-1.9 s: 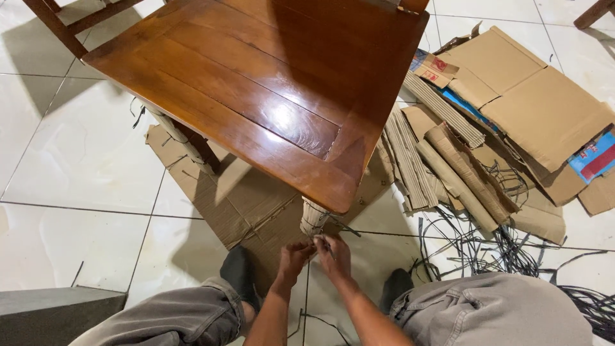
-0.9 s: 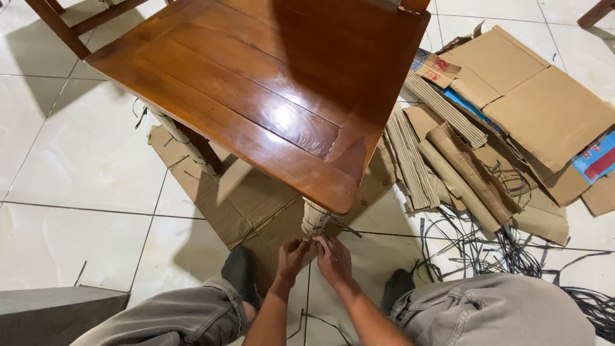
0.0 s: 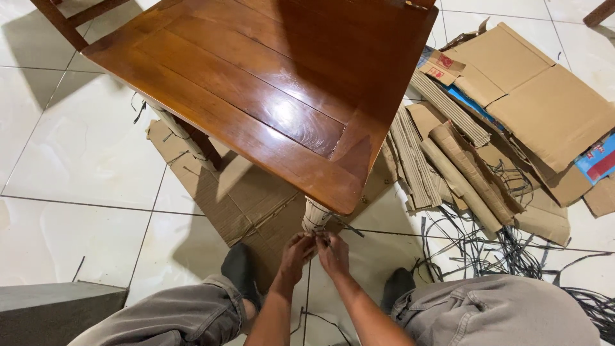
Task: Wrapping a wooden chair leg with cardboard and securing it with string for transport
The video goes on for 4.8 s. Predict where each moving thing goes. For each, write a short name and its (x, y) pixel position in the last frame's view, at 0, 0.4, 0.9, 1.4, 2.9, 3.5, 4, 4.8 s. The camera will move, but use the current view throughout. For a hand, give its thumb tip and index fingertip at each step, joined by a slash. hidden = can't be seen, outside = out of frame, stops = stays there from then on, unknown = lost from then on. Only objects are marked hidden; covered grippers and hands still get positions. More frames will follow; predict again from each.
left hand: (311, 235)/(311, 236) (313, 242)/(314, 235) (314, 243)/(311, 236) (306, 239)/(305, 238) (310, 236)/(316, 234) (310, 243)/(316, 241) (317, 243)/(320, 240) (321, 246)/(322, 242)
right hand: (317, 237)/(318, 236) (318, 236)/(317, 235) (316, 239)/(313, 237) (319, 239)/(321, 237) (324, 238)/(325, 239) (330, 237)/(329, 242) (325, 240)/(323, 245) (318, 233)/(323, 237)

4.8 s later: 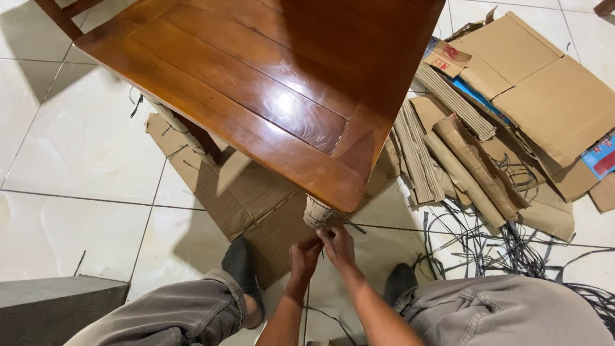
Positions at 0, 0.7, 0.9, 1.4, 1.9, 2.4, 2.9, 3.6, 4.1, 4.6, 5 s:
left hand: (322, 242)/(322, 238) (315, 244)/(315, 238) (316, 244)/(315, 239) (311, 236)/(311, 232) (300, 229)/(309, 227) (311, 228)/(313, 232) (312, 228)/(314, 231) (311, 229)/(313, 233) (311, 234)/(313, 231) (312, 234)/(313, 232) (308, 228)/(310, 230)

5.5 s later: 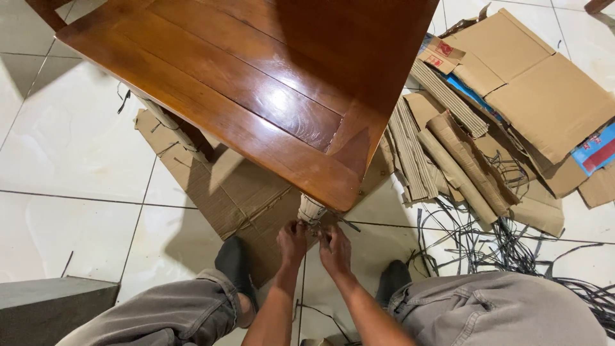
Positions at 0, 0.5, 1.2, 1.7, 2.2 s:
left hand: (300, 223)/(302, 225) (309, 228)/(308, 228) (310, 225)/(309, 228) (303, 232)/(305, 228) (244, 183)/(240, 176)
right hand: (320, 232)/(325, 227) (317, 236)/(319, 237) (320, 238)/(316, 231) (323, 245)/(328, 244) (359, 205)/(365, 200)

